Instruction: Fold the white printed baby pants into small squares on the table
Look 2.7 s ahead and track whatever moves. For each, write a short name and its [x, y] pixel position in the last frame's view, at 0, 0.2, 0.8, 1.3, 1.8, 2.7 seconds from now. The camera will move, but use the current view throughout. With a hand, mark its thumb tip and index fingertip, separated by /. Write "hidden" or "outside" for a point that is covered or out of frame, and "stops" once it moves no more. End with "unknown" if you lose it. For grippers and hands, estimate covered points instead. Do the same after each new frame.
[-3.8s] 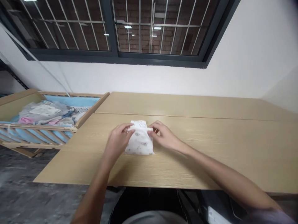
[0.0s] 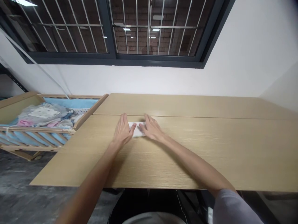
white printed baby pants: [137, 129] [138, 128] [138, 128] [139, 127] [139, 135] [138, 137]
left hand: [135, 124]/[128, 115] [143, 130]/[137, 119] [137, 136]/[131, 122] [132, 132]/[133, 127] [136, 137]/[131, 141] [152, 157]/[140, 143]
right hand: [141, 125]/[143, 116] [136, 137]/[137, 121] [140, 136]/[145, 118] [145, 132]/[142, 125] [138, 126]/[139, 122] [133, 140]/[125, 132]

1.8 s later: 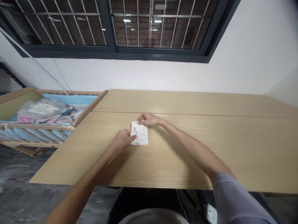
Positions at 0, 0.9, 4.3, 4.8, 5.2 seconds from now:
white printed baby pants: [139, 133] [139, 136] [100, 203] [105, 210] [145, 152]
left hand: [136, 135]/[131, 140] [152, 156]/[141, 142] unknown
right hand: [138, 124]/[140, 120] [133, 139]/[125, 130] [109, 210]/[105, 196] [135, 202]/[127, 189] [161, 123]/[163, 122]

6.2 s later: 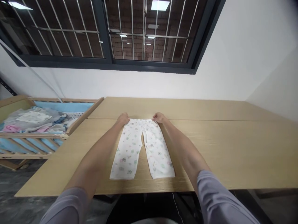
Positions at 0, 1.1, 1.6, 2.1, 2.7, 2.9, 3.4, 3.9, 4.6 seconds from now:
white printed baby pants: [142, 145] [137, 143] [128, 150] [126, 148] [126, 148] [126, 148] [128, 146] [131, 155] [133, 137]
right hand: [153, 120]/[154, 119] [146, 117]/[146, 115] [129, 119]/[128, 116] [113, 167]/[104, 153] [126, 133]/[122, 127] [128, 126]/[125, 121] [130, 181]/[125, 175] [141, 189]/[131, 185] [138, 124]/[138, 125]

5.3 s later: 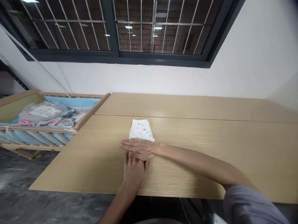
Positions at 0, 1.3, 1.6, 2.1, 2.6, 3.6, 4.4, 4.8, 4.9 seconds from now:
white printed baby pants: [141, 134] [141, 134] [142, 139] [143, 134] [142, 134] [144, 132] [143, 141] stops
left hand: [147, 160]/[142, 155] [130, 149]/[135, 149] [130, 152]/[131, 154] [133, 127]/[134, 127] [147, 137]/[141, 126] [138, 136]/[139, 133] [142, 148]/[135, 144] [154, 165]/[143, 152] [154, 165]/[144, 151]
right hand: [129, 157]/[120, 147] [150, 148]/[149, 145] [153, 151]/[151, 152] [152, 126]/[151, 124] [142, 141]/[141, 127] [151, 135]/[148, 127] [138, 133]/[136, 125] [139, 149]/[129, 142] [140, 141]/[131, 135]

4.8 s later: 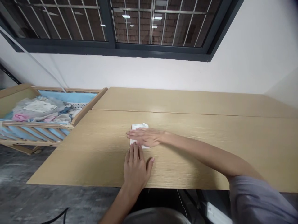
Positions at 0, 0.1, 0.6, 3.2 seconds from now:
white printed baby pants: [140, 136] [140, 136] [140, 136] [138, 186]
left hand: [151, 159]/[141, 146] [151, 158]/[141, 145] [130, 139]/[123, 142] [106, 157]/[98, 152]
right hand: [136, 143]/[126, 137] [137, 136]/[128, 130] [140, 123]/[139, 119] [171, 161]/[162, 152]

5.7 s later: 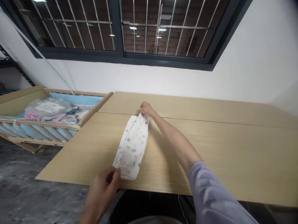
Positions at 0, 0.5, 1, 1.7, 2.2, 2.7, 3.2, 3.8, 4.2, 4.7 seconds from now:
white printed baby pants: [132, 147] [130, 149] [129, 147] [129, 147] [136, 156] [138, 138] [139, 134] stops
left hand: [122, 168]/[117, 185] [111, 173]/[106, 176] [131, 193]/[129, 174] [119, 185]/[123, 174] [119, 200]/[133, 195] [131, 125]/[134, 123] [132, 125]/[130, 121] [136, 155]/[133, 148] [132, 154]/[133, 147] [129, 149]/[131, 149]
right hand: [140, 113]/[141, 108] [127, 115]/[129, 112] [121, 160]/[112, 150] [129, 132]/[126, 125] [146, 194]/[138, 189] [144, 125]/[143, 124] [141, 119]/[140, 117] [132, 134]/[127, 128] [136, 127]/[133, 118] [150, 148]/[147, 149]

